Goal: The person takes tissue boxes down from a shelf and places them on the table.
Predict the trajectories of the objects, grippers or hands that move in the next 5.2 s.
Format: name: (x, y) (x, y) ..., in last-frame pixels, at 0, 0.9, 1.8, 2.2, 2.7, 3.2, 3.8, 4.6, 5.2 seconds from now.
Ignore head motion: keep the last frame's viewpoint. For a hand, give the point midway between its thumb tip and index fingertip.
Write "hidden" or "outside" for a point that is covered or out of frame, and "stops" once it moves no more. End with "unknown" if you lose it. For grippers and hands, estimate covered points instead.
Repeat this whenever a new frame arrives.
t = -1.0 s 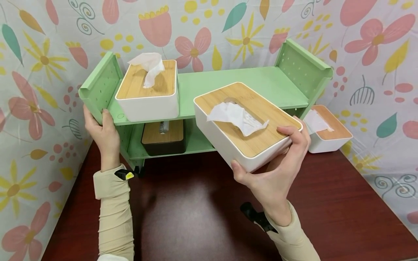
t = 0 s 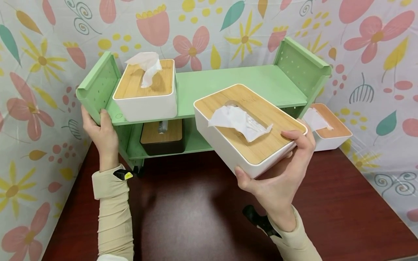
white tissue box with bamboo lid: (248, 129) (251, 135) (256, 143) (258, 145) (263, 148) (269, 151) (276, 156) (296, 162) (312, 167)
right hand: (265, 147) (268, 156) (274, 164) (279, 166) (284, 170) (288, 173) (297, 179) (315, 189) (328, 194)

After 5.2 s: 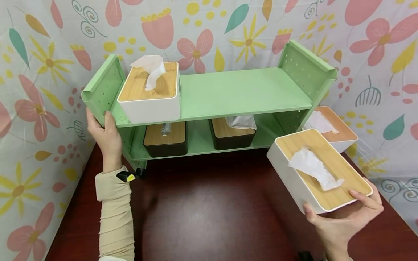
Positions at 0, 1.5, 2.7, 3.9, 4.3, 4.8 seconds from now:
white tissue box with bamboo lid: (317, 171) (336, 175) (329, 173) (320, 173) (317, 171) (314, 168)
right hand: (333, 199) (348, 196) (344, 184) (335, 180) (331, 181) (327, 179)

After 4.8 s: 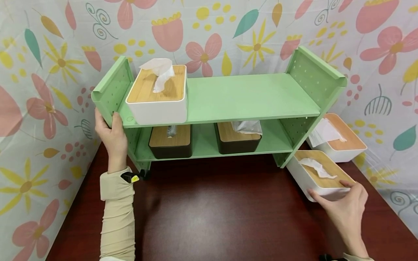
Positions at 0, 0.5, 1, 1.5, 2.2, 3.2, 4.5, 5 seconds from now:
white tissue box with bamboo lid: (320, 175) (317, 173) (316, 171) (313, 168) (310, 163) (308, 159) (306, 153) (305, 152)
right hand: (334, 187) (339, 185) (335, 183) (331, 179) (325, 175) (320, 168) (316, 160) (314, 158)

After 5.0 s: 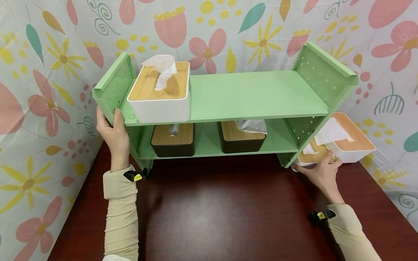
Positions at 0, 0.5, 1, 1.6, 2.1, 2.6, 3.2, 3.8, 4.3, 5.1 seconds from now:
right hand: (320, 159) (319, 156) (317, 155) (327, 161) (320, 174) (308, 167) (283, 151) (252, 147) (230, 138) (203, 110)

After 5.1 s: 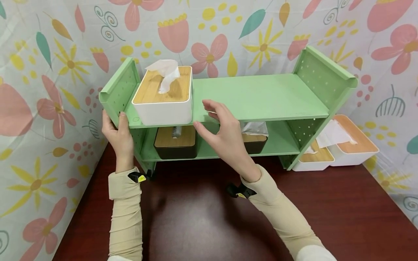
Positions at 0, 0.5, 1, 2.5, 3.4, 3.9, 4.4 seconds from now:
white tissue box with bamboo lid: (163, 95) (163, 95) (163, 95) (164, 95) (168, 97) (170, 98) (171, 99)
right hand: (206, 112) (193, 100) (182, 95) (181, 99) (186, 101) (188, 101) (189, 101)

